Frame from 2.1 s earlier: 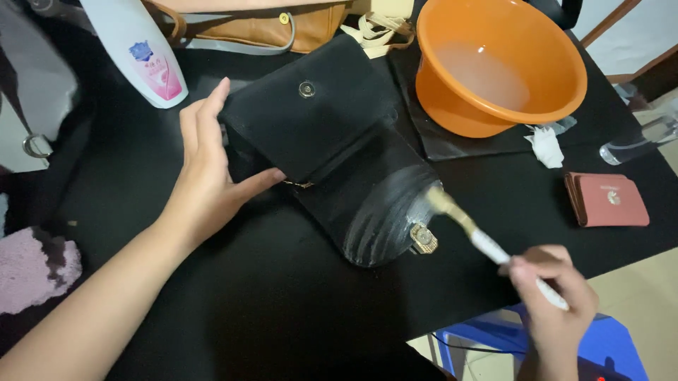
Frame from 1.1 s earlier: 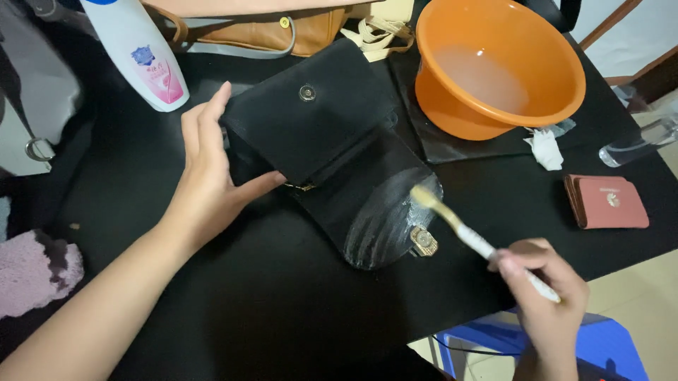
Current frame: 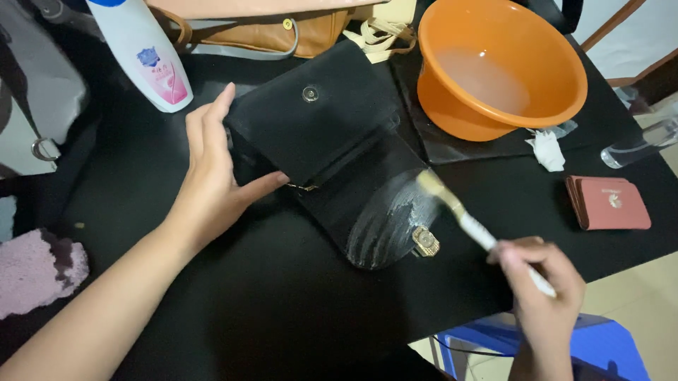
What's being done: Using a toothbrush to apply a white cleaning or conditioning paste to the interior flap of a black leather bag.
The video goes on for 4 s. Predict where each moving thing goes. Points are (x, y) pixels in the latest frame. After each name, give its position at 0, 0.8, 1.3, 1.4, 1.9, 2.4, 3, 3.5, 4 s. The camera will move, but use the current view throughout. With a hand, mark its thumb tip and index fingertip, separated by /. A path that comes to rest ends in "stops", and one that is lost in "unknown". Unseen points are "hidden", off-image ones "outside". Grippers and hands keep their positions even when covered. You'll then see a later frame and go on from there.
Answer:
white and yellow toothbrush: (485, 237) (475, 236) (471, 235) (458, 233) (446, 257) (435, 292) (482, 258) (473, 270) (459, 311)
right hand: (504, 253)/(501, 258) (497, 253)/(494, 259) (487, 248)/(486, 248) (472, 253)/(469, 251) (464, 281)/(461, 277) (455, 310)/(451, 299) (502, 274)/(499, 278) (488, 290)/(485, 288) (483, 323)/(476, 313)

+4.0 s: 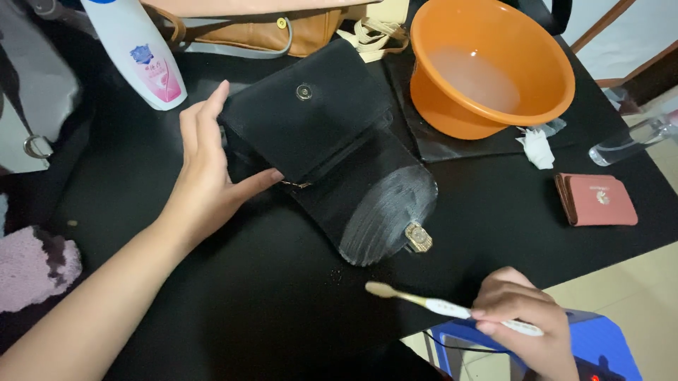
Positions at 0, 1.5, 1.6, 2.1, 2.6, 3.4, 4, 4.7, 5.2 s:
white and yellow toothbrush: (453, 310) (436, 234) (434, 251) (468, 223) (464, 218) (437, 224) (421, 249) (432, 220) (452, 204)
right hand: (477, 321)/(470, 312) (448, 250)/(448, 254) (455, 267)/(451, 266) (483, 230)/(483, 245) (472, 225)/(474, 239) (451, 239)/(451, 234) (441, 260)/(439, 257) (448, 234)/(448, 234) (461, 213)/(460, 217)

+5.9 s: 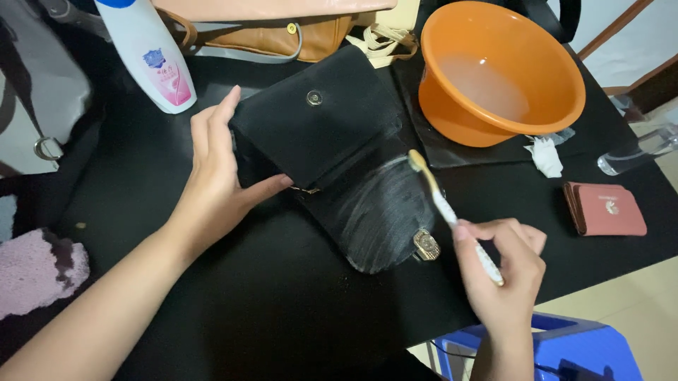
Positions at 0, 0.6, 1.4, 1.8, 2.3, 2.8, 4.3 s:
white and yellow toothbrush: (452, 220) (439, 232) (432, 232) (430, 230) (430, 244) (427, 264) (430, 229)
right hand: (459, 227)/(461, 239) (449, 240)/(451, 251) (448, 247)/(448, 247) (444, 245)/(441, 238) (448, 259)/(446, 253) (447, 274)/(445, 270) (437, 242)/(437, 249)

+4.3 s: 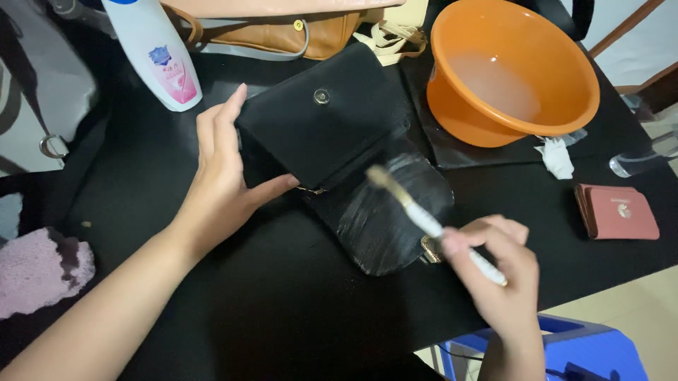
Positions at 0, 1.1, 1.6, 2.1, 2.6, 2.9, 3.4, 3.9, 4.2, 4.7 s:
white and yellow toothbrush: (436, 231) (430, 235) (427, 237) (426, 237) (411, 255) (409, 254) (459, 209) (469, 214) (470, 218) (468, 228)
right hand: (444, 244)/(444, 251) (441, 246)/(439, 250) (443, 250)/(442, 253) (441, 251)/(436, 247) (428, 271)/(425, 265) (426, 268)/(424, 262) (472, 217)/(467, 220) (480, 219)/(476, 229) (484, 223)/(479, 231) (479, 237)/(474, 244)

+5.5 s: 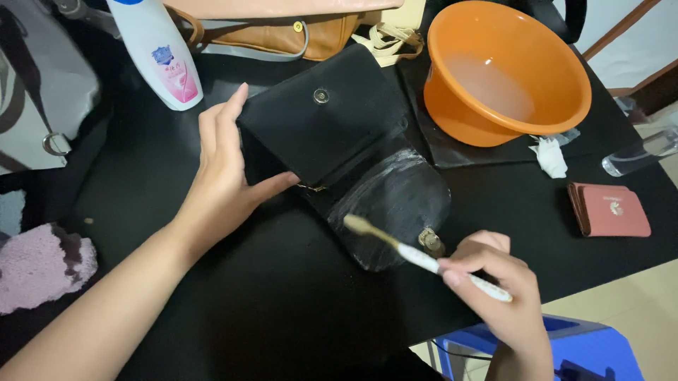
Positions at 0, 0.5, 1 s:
white and yellow toothbrush: (427, 261) (447, 247) (452, 232)
right hand: (442, 274)/(440, 273) (465, 259)/(459, 260) (460, 245)/(459, 250)

